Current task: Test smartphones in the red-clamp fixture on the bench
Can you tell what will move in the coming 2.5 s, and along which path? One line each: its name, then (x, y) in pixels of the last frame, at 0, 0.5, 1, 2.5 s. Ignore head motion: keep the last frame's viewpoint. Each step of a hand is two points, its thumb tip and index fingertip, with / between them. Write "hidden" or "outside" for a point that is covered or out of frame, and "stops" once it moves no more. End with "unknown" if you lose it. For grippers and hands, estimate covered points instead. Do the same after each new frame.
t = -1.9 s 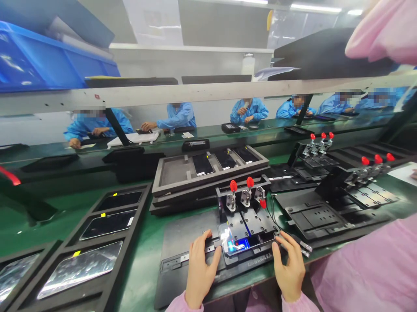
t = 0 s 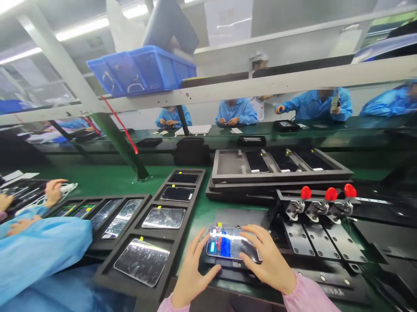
left hand: (215, 262)/(210, 234) (217, 265)/(213, 239) (215, 263)/(210, 237) (216, 263)/(201, 232)
right hand: (246, 255)/(242, 237) (243, 263)/(240, 236) (252, 248)/(247, 229) (257, 245)/(255, 229)

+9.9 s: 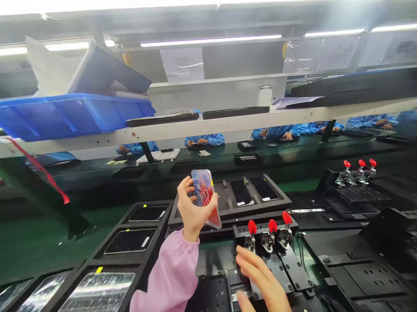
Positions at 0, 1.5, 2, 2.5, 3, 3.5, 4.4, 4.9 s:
smartphone with yellow tab: (207, 198) outside outside outside outside outside outside outside
left hand: (214, 195)/(190, 178) outside/(208, 290) outside/(206, 286) outside/(207, 289) outside/(207, 292) outside/(208, 296) outside/(206, 294) outside/(204, 296)

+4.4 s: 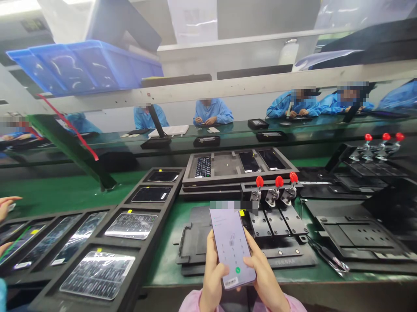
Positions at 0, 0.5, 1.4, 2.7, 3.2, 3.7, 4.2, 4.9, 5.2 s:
smartphone with yellow tab: (232, 244) (231, 247) (228, 247) (204, 242) stops
left hand: (230, 264)/(215, 227) (227, 262)/(213, 228) (218, 254)/(215, 230) (194, 265)/(198, 257) (182, 268)/(188, 270) (176, 258)/(175, 251) (192, 222)/(195, 223) (191, 224)/(192, 231) (189, 223)/(191, 230)
right hand: (243, 255)/(243, 227) (245, 259)/(241, 227) (243, 259)/(236, 229) (229, 258)/(216, 219) (231, 257)/(218, 222) (226, 251)/(224, 220) (228, 249)/(230, 223) (228, 237)/(229, 221) (226, 237)/(224, 239)

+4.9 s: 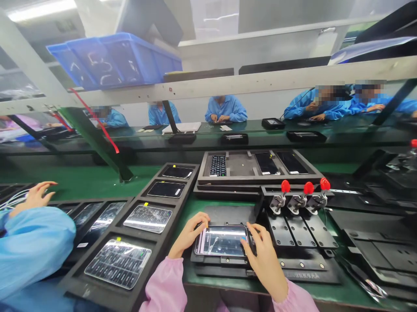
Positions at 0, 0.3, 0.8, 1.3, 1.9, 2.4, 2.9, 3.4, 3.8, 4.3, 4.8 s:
smartphone with yellow tab: (222, 241) (222, 242) (226, 241) (254, 241) (253, 241) (257, 240) (254, 241) stops
black sliding phone holder: (222, 250) (222, 250) (225, 248) (256, 245) (254, 246) (259, 246) (254, 249) stops
red-handled toggle clamp: (280, 198) (280, 198) (280, 198) (280, 198) (280, 198) (280, 198) (280, 198) (277, 208) stops
left hand: (207, 223)/(207, 230) (205, 222)/(206, 229) (207, 231)/(210, 215) (227, 230)/(229, 212) (233, 236)/(231, 216) (243, 250)/(246, 246) (235, 243)/(233, 231) (232, 243)/(227, 224) (234, 244)/(229, 223) (238, 263)/(237, 241) (237, 255)/(234, 229)
right hand: (246, 241)/(247, 224) (245, 241)/(242, 242) (220, 242)/(215, 242) (240, 260)/(238, 246) (258, 256)/(256, 240) (253, 262)/(253, 251) (286, 192)/(284, 184) (281, 234)/(282, 216) (250, 260)/(256, 235) (255, 250)/(259, 233) (264, 251)/(263, 235)

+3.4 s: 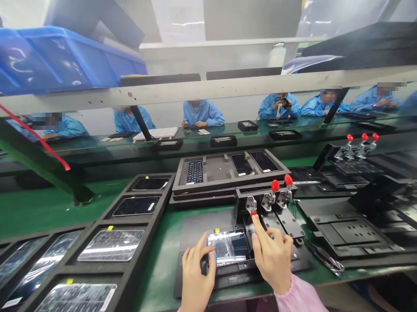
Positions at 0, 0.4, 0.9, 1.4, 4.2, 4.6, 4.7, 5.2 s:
left hand: (211, 254)/(205, 235) (213, 255)/(207, 233) (218, 275)/(216, 250) (217, 266)/(213, 238) unknown
right hand: (256, 235)/(255, 217) (228, 270)/(233, 241) (233, 257)/(236, 238) (242, 256)/(240, 240) unknown

